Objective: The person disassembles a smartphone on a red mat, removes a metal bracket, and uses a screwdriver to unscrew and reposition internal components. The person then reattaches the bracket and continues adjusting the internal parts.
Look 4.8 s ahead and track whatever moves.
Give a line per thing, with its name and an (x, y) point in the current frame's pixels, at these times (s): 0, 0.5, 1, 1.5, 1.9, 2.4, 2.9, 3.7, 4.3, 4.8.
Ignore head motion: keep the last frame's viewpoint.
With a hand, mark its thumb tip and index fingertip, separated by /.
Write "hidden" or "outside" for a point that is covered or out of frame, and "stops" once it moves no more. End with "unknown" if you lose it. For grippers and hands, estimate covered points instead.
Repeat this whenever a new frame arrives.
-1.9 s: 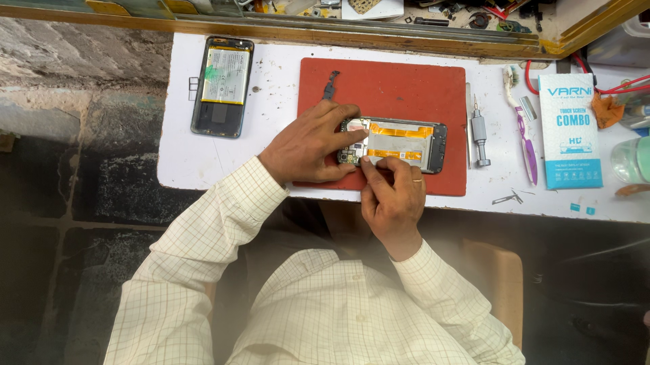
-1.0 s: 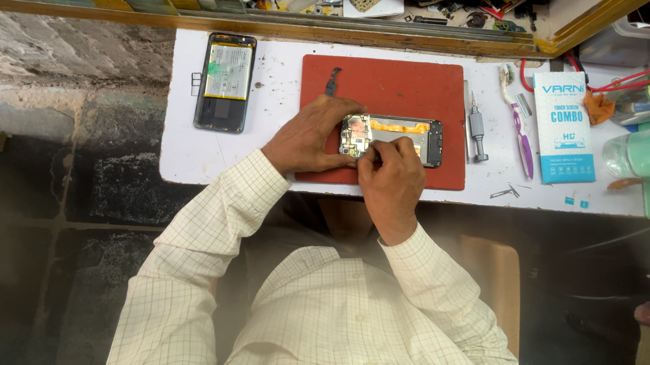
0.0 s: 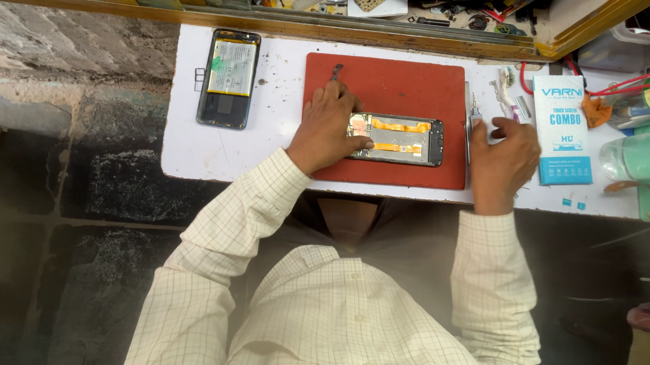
grey precision screwdriver: (475, 116) (505, 122) (441, 155) (402, 140) (397, 132) (398, 132) (391, 132) (389, 126) (401, 136) (497, 125)
left hand: (369, 149)/(358, 110) (375, 130)/(370, 108) (369, 115)/(364, 104) (367, 114)/(354, 99) stops
right hand: (480, 126)/(493, 126) (495, 127)/(507, 127) (439, 158)/(456, 142) (402, 136)/(423, 125) (401, 130)/(421, 127) (402, 131)/(421, 131) (397, 134)/(411, 128) (378, 120)/(392, 103) (396, 132)/(401, 123) (488, 125)/(505, 126)

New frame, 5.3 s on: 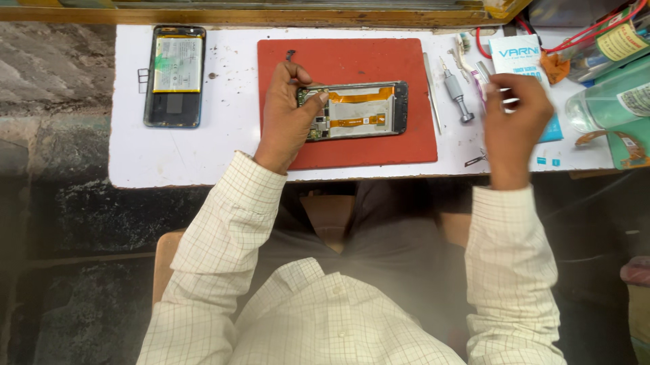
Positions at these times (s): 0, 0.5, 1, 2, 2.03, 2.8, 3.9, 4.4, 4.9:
small thin metal bracket: (474, 160) (474, 160) (474, 160) (488, 154) (487, 154) (482, 154) hidden (331, 84) (326, 84)
right hand: (493, 88)/(497, 82) (492, 174)/(492, 152) (494, 177)/(507, 156) (499, 179)/(495, 155) (499, 178)/(499, 154) (483, 183)/(491, 151) (432, 122)/(441, 116) (340, 85)/(335, 77) (332, 81)/(332, 80)

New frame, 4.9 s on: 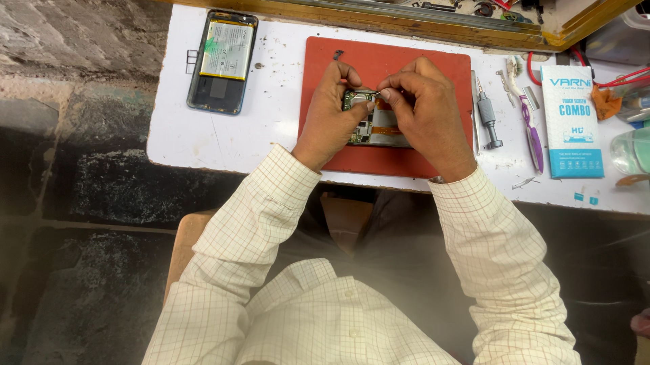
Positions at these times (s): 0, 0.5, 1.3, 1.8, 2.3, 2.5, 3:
right hand: (384, 91)/(384, 89) (383, 92)/(381, 88) (384, 94)/(378, 83) (382, 94)/(378, 85) (394, 82)/(393, 76) (391, 91)/(390, 81) (386, 95)/(385, 90)

